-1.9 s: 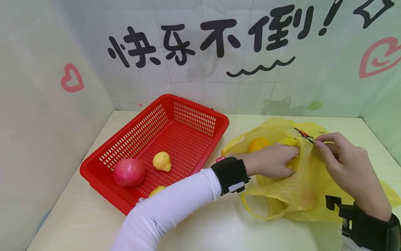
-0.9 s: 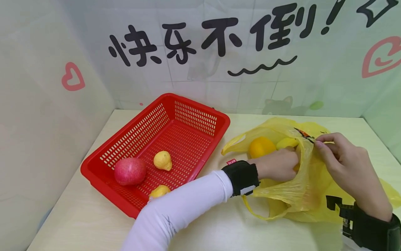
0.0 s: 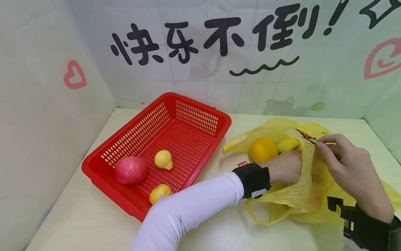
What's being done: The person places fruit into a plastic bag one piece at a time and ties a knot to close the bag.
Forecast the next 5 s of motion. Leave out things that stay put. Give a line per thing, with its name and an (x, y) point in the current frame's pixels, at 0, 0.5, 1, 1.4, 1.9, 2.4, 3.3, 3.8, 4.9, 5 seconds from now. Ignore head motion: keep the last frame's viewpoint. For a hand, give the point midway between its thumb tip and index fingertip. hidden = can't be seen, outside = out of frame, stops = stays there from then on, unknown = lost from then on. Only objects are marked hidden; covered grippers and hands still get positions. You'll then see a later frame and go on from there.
small pale yellow pear: (164, 160) (164, 160) (164, 160) (164, 160) (164, 160) (164, 160) (162, 161) (165, 161) (170, 152) (173, 149)
left hand: (300, 171) (295, 171) (282, 163) (268, 158) (246, 146) (210, 136) (172, 160) (169, 161) (175, 153) (178, 149)

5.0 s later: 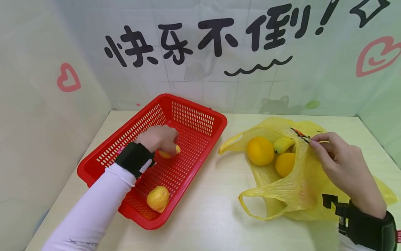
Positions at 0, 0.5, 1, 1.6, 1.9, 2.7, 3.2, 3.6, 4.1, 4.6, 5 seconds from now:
small pale yellow pear: (169, 150) (194, 125) (227, 134) (266, 153) (281, 156) hidden hidden hidden hidden hidden hidden
left hand: (174, 150) (193, 129) (225, 135) (261, 152) (275, 156) (291, 166) (301, 167) (302, 168) (305, 167) (298, 169) (288, 166)

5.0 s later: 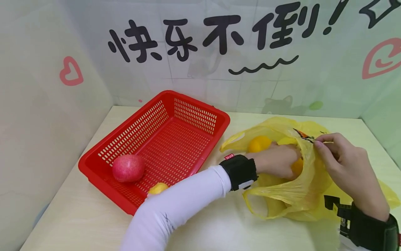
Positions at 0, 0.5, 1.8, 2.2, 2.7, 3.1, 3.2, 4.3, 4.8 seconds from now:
red apple: (128, 168) (128, 168) (128, 168) (128, 168) (130, 169) (132, 171) (134, 171) (211, 144) (252, 155)
left hand: (290, 167) (268, 163) (166, 140) (146, 156) (141, 167) (143, 167) (144, 167) (213, 143) (254, 152)

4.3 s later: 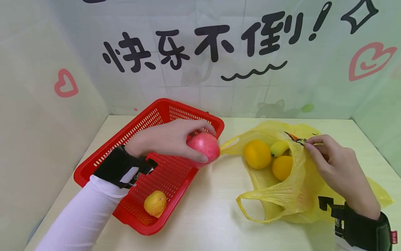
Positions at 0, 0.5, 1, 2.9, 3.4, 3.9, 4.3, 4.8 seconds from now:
red apple: (203, 149) (243, 158) (269, 153) (284, 150) stops
left hand: (207, 148) (247, 155) (272, 148) (277, 142) unknown

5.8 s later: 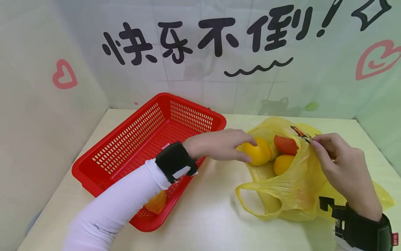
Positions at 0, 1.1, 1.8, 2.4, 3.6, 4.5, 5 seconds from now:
lumpy golden yellow pear: (156, 202) (156, 202) (154, 202) (154, 202) (179, 156) (259, 157) (283, 159)
left hand: (248, 152) (162, 187) (161, 203) (161, 202) (181, 160) (256, 157) (279, 157)

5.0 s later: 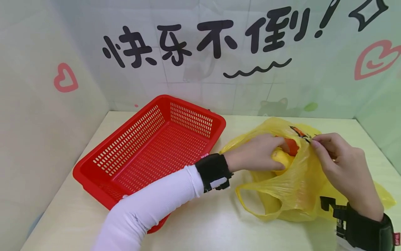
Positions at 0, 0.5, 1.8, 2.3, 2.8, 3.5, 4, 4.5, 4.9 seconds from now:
lumpy golden yellow pear: (282, 160) (292, 154) hidden hidden hidden hidden hidden hidden hidden
left hand: (278, 157) (287, 157) unknown

